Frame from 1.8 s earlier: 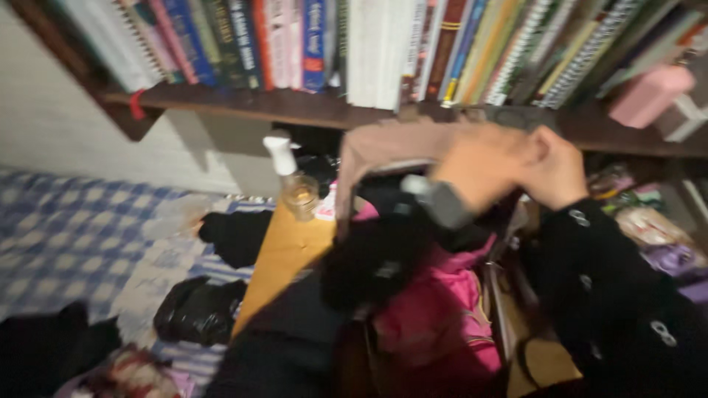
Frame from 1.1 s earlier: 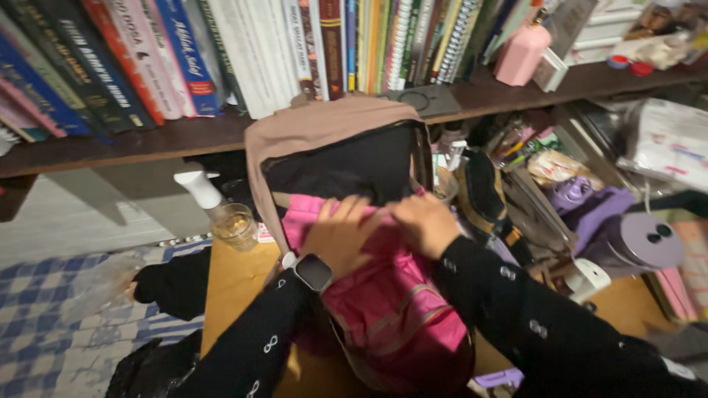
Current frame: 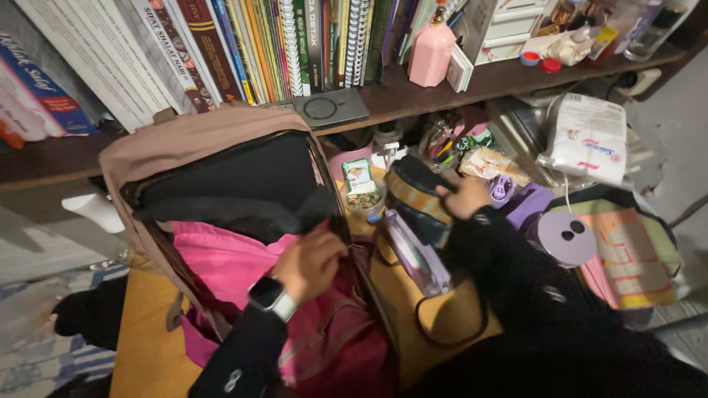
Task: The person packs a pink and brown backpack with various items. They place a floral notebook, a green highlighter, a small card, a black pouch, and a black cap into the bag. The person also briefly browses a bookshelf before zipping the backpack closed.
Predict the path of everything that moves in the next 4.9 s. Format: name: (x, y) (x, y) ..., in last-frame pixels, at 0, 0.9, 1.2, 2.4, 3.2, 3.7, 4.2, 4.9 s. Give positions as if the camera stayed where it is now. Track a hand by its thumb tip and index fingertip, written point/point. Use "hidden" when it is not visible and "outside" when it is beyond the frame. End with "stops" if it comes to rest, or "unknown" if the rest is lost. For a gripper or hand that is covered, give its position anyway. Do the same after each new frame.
brown backpack with pink lining: (254, 254) (272, 257) (264, 261) (252, 263) (240, 270) (248, 266) (250, 264) (245, 259)
black pouch with tan trim: (420, 197) (268, 291) (260, 295) (290, 296) (299, 286) (305, 279) stops
clear purple pencil case: (415, 254) (415, 254) (415, 254) (403, 216) (268, 298) (300, 323) (263, 328) (263, 328)
small black wallet: hidden (425, 250) (425, 250) (425, 250) (425, 250) (428, 234) (402, 232) (339, 236)
left hand: (334, 260)/(341, 252) (261, 343)/(272, 319) (251, 352)/(266, 337) (218, 345)/(245, 328) (198, 327)/(210, 311) (280, 355)/(300, 296) (276, 312)/(271, 285) (253, 293)/(251, 295)
right hand: (436, 191)/(446, 187) (316, 266)/(290, 257) (294, 309)/(268, 269) (427, 218)/(420, 207) (319, 283)/(301, 269) (435, 245)/(442, 217) (414, 242)/(419, 214) (364, 237)/(354, 204)

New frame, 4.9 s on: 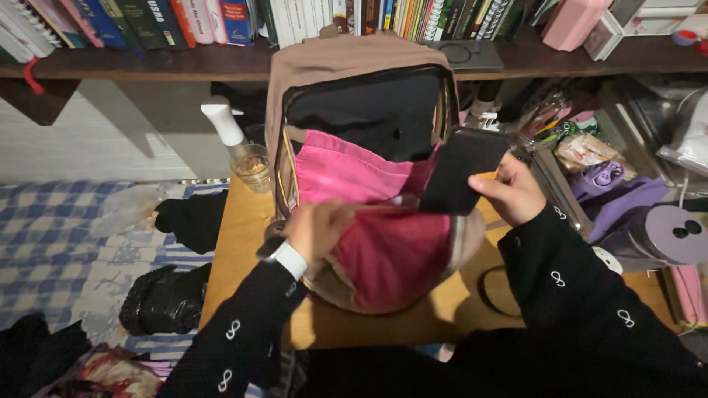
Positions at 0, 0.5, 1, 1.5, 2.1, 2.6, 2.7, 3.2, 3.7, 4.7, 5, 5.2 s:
brown backpack with pink lining: (367, 177) (364, 177) (365, 190) (365, 195) (370, 185) (370, 175) stops
small black wallet: (462, 171) (412, 196) (379, 240) (361, 235) hidden hidden hidden hidden hidden hidden hidden hidden
pink floral clipboard notebook: hidden hidden hidden hidden outside outside outside outside outside (251, 176) (363, 190) (380, 196)
left hand: (352, 217)/(347, 220) (356, 215)/(362, 207) (347, 266)/(360, 223) (343, 233)/(360, 208) (293, 111)/(298, 106) outside outside outside outside (100, 42)/(76, 9) (337, 105)/(342, 83) (418, 130)/(391, 108)
right hand: (473, 183)/(467, 151) (424, 205)/(424, 185) (409, 259)/(396, 241) (395, 239)/(385, 235) (381, 150)/(367, 144) (101, 41)/outside (97, 18)/outside outside outside (313, 160)/(307, 142) (416, 189)/(413, 169) (434, 188)/(443, 168)

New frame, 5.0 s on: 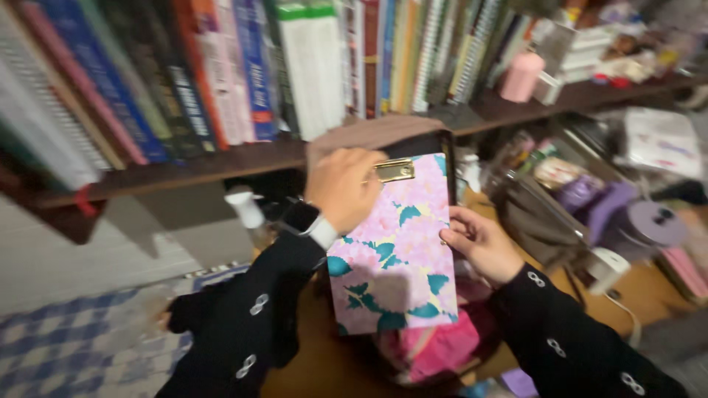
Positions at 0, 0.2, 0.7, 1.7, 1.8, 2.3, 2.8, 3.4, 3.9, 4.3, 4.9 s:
pink floral clipboard notebook: (393, 243) (405, 246) (400, 252) (397, 249) (396, 243) (430, 228) (442, 240) (406, 268) (400, 272) (399, 269) (391, 271)
left hand: (375, 177)/(375, 160) (435, 185)/(407, 171) (425, 185)/(395, 181) (410, 179)/(381, 177) (410, 174)/(382, 174) (421, 151)/(407, 148) (452, 186)/(398, 156) (319, 231)/(307, 197) (295, 247)/(285, 216) (302, 250)/(287, 217) (310, 255)/(282, 209)
right hand: (441, 234)/(434, 217) (453, 231)/(456, 213) (451, 236)/(455, 232) (471, 220)/(467, 216) (468, 211)/(466, 209) (477, 197)/(453, 195) (463, 225)/(455, 207) (480, 223)/(468, 216) (476, 240)/(483, 200) (479, 323)/(443, 282) (473, 235)/(469, 225)

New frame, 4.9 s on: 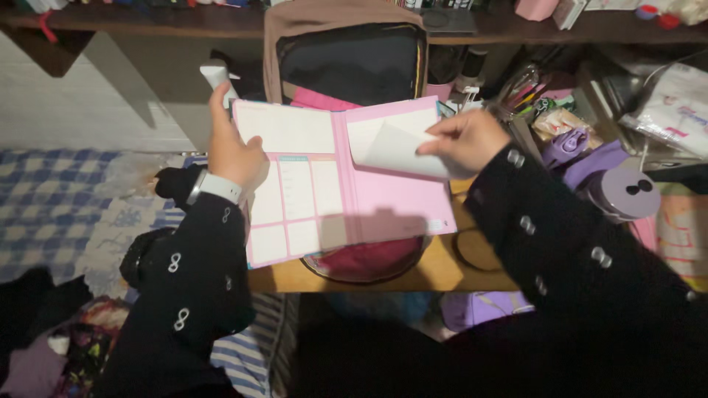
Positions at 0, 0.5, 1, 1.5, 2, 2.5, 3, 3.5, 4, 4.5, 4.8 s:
pink floral clipboard notebook: (343, 179) (342, 191) (334, 197) (332, 193) (338, 206) (340, 207) (341, 210) (346, 209) (340, 212) (333, 212) (335, 207)
left hand: (256, 140)/(226, 82) (258, 145)/(219, 92) (254, 163)/(232, 137) (258, 165)/(241, 141) (268, 167)/(260, 150) (280, 185)/(279, 171) (275, 185)/(276, 175) (280, 178)/(282, 171) (283, 180)/(286, 173) (291, 218)/(279, 172) (286, 234)/(292, 197)
right hand: (425, 152)/(426, 142) (422, 181)/(414, 172) (370, 221)/(349, 197) (410, 290)/(383, 256) (343, 239)/(334, 205) (353, 223)/(347, 203) (377, 191)/(371, 192) (320, 238)/(312, 210) (322, 233)/(312, 211) (330, 214)/(323, 201) (339, 205)/(333, 199)

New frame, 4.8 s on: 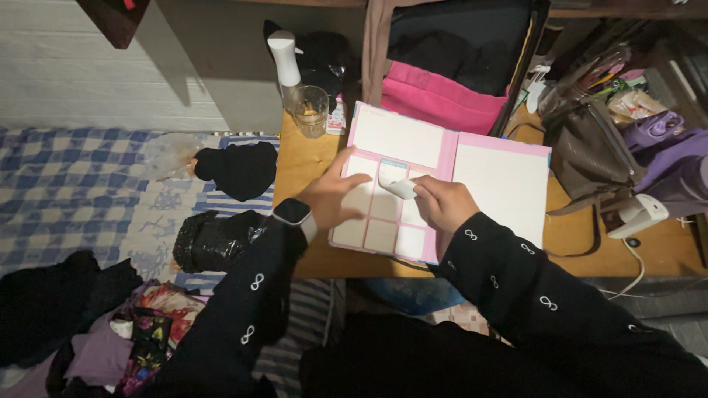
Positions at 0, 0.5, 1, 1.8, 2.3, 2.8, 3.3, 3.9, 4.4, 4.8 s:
pink floral clipboard notebook: (442, 193) (447, 196) (447, 196) (447, 196) (447, 196) (447, 196) (447, 196) (447, 210) (507, 208) (492, 210)
left hand: (360, 219)/(366, 181) (366, 187)/(368, 175) (359, 242)/(370, 177) (371, 197)/(370, 161) (378, 174)/(377, 133) (386, 151)/(387, 145) (396, 132)/(384, 134) (368, 174)/(365, 159) (486, 177)/(474, 153) (469, 209)/(443, 161)
right hand: (418, 191)/(409, 184) (408, 248)/(410, 212) (413, 246)/(413, 214) (393, 252)/(400, 204) (428, 210)/(429, 185) (423, 210)/(424, 187) (426, 215)/(427, 193) (499, 209)/(517, 183) (529, 210)/(522, 191) (528, 218)/(515, 216)

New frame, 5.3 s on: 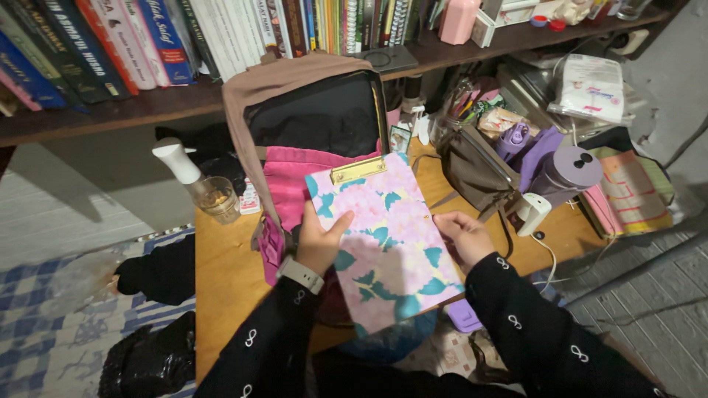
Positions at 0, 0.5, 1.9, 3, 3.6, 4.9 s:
pink floral clipboard notebook: (383, 241) (355, 226) (420, 174) (469, 102) (436, 125) (365, 189)
green and white highlighter pen: hidden hidden hidden (498, 91) (500, 72) (426, 133)
left hand: (349, 215)/(335, 198) (335, 197)/(308, 178) (388, 146)/(372, 117) (420, 120)/(408, 101) (374, 132)/(360, 112) (331, 164)/(318, 145)
right hand: (441, 220)/(438, 222) (417, 205)/(419, 204) (466, 190)/(462, 189) (473, 113)/(469, 112) (526, 81)/(518, 75) (442, 109)/(428, 117)

